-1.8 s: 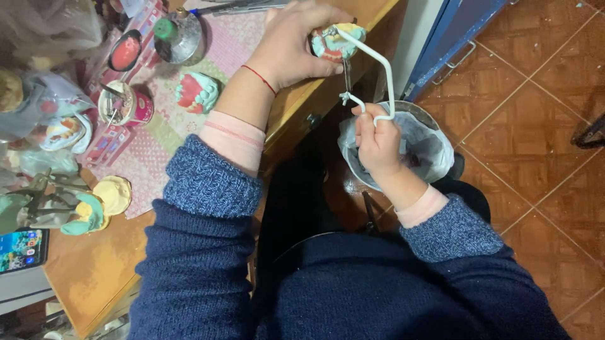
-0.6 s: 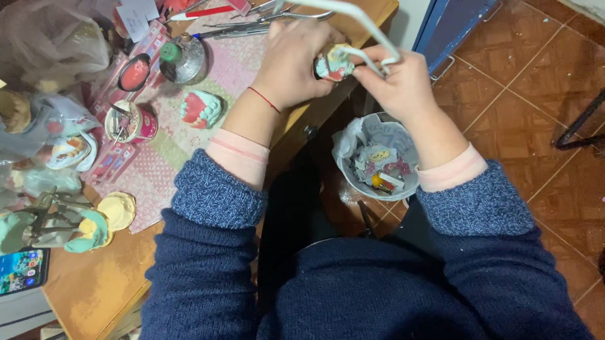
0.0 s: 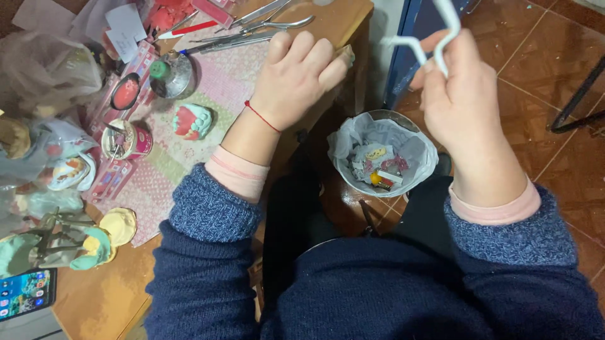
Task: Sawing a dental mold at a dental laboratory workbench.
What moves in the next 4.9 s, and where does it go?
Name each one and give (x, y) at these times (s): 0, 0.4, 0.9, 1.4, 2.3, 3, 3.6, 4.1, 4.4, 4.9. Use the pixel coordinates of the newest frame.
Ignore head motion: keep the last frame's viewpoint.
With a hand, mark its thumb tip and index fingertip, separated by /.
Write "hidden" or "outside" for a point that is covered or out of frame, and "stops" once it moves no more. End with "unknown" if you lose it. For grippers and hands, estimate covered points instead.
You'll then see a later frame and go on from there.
white-framed coping saw: (450, 19) (431, 13) (420, 19) (350, 57) (356, 65) (362, 74) (356, 43) (364, 42) (363, 35) (367, 37)
green dental mold with yellow base: (347, 56) (346, 55) (314, 68) (312, 71) (314, 64) (314, 69) stops
left hand: (328, 66)/(338, 58) (328, 70)/(343, 58) (315, 94)/(310, 53) (317, 97)/(303, 51) (327, 89)/(305, 42) (320, 88)/(306, 47) (319, 87)/(305, 45) (316, 89)/(302, 42) (317, 90)/(304, 46) (318, 90)/(307, 48)
right hand: (425, 69)/(419, 55) (420, 75)/(414, 61) (402, 99)/(393, 96) (361, 108)/(356, 112) (362, 110)/(359, 116) (365, 110)/(363, 117) (363, 97)/(359, 106) (368, 96)/(364, 107) (365, 94)/(361, 106) (371, 94)/(368, 106)

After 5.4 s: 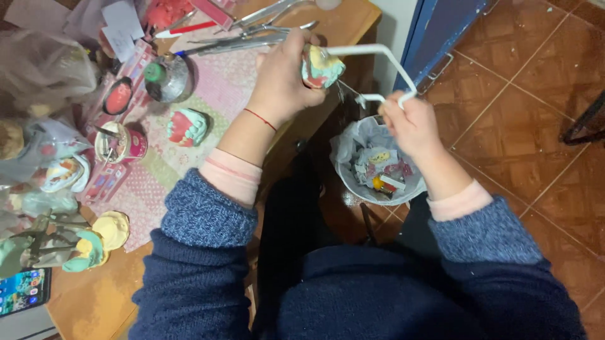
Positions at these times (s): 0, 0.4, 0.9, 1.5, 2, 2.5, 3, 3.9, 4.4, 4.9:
white-framed coping saw: (383, 49) (376, 44) (380, 46) (363, 15) (374, 22) (385, 37) (379, 33) (368, 21) (357, 10) (367, 28)
right hand: (388, 103)/(383, 115) (386, 100)/(383, 114) (387, 97)/(382, 110) (372, 85)/(369, 100) (383, 90)/(378, 106) (393, 96)/(388, 109) (392, 90)/(388, 105) (381, 86)/(378, 99) (379, 78)/(377, 92) (386, 82)/(385, 92)

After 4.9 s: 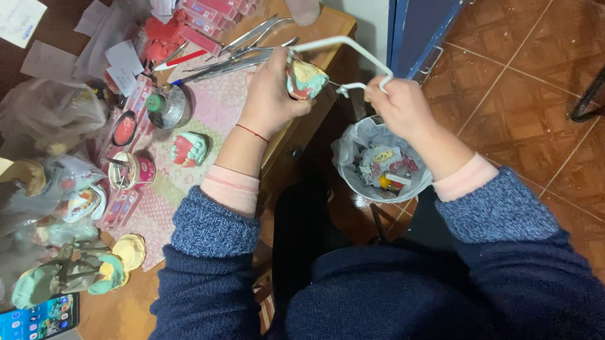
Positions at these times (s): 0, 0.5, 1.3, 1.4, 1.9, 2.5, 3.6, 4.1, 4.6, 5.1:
white-framed coping saw: (346, 40) (355, 50) (339, 68) (351, 70) (343, 62) (468, 34) (568, 12) outside outside outside
green dental mold with yellow base: (306, 80) (306, 80) (309, 81) (309, 81) (310, 75) hidden (359, 86) (415, 133) (408, 155) (402, 170)
left hand: (309, 102)/(292, 55) (310, 103)/(296, 59) (313, 101)/(299, 54) (313, 103)/(298, 59) (314, 94)/(294, 50) (329, 94)/(353, 73) (374, 118)/(345, 46) (413, 168)/(400, 93) (416, 194)/(384, 135) (400, 201)/(384, 141)
right hand: (371, 87)/(372, 97) (375, 90)/(374, 96) (371, 90)/(377, 90) (375, 93)/(379, 93) (366, 101)/(367, 105) (432, 103)/(424, 90) (463, 107)/(464, 108) (459, 139)/(479, 127) (458, 139)/(478, 127) (450, 165)/(467, 144)

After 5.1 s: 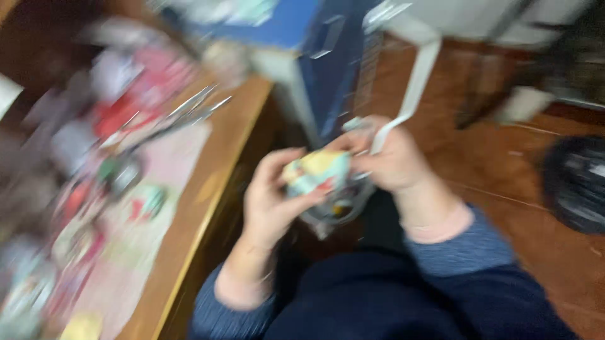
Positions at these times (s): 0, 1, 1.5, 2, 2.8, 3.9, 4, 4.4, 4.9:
white-framed coping saw: (427, 49) hidden hidden hidden (315, 104) (278, 113) (281, 116) (270, 113) (279, 119)
green dental mold with pink wax palate and teeth: (147, 203) (147, 203) (147, 203) (152, 209) (241, 128) (246, 137) stops
left hand: (323, 197)/(301, 154) (314, 181)/(302, 193) (267, 210)/(259, 209) (157, 226)/(141, 218) (254, 148)/(227, 109) (253, 152)/(241, 119) stops

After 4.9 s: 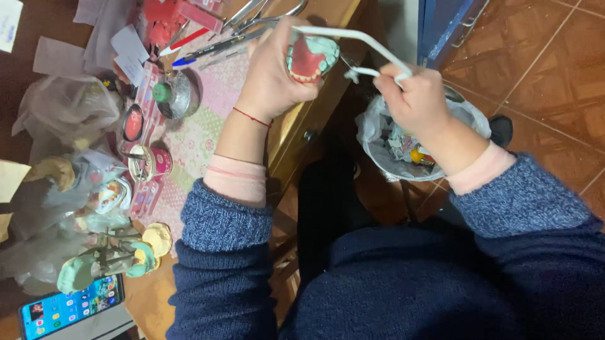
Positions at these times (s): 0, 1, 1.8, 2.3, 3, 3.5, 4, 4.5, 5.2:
white-framed coping saw: (362, 36) (370, 45) (367, 48) (360, 33) (362, 33) (358, 32) (382, 48) (382, 52) (383, 53)
right hand: (379, 76)/(382, 77) (377, 86)/(380, 89) (376, 87)/(380, 91) (371, 83)/(374, 86) (372, 84)/(375, 87) (369, 87)/(372, 90) (380, 102)/(380, 107) (379, 100)/(381, 103) (381, 105)/(383, 108)

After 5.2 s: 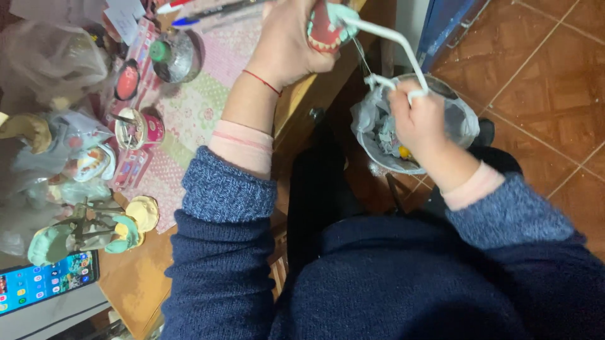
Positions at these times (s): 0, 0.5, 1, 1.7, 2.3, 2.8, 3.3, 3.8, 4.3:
white-framed coping saw: (401, 39) (399, 35) (387, 13) (391, 36) (381, 20) (399, 46) (393, 38) (379, 10) (381, 15)
right hand: (393, 93)/(393, 97) (387, 86)/(387, 89) (383, 70)/(383, 76) (382, 85)/(382, 91) (380, 72)/(381, 77) (386, 94)/(385, 99) (382, 89)/(379, 95) (376, 66)/(375, 72) (379, 75)/(380, 81)

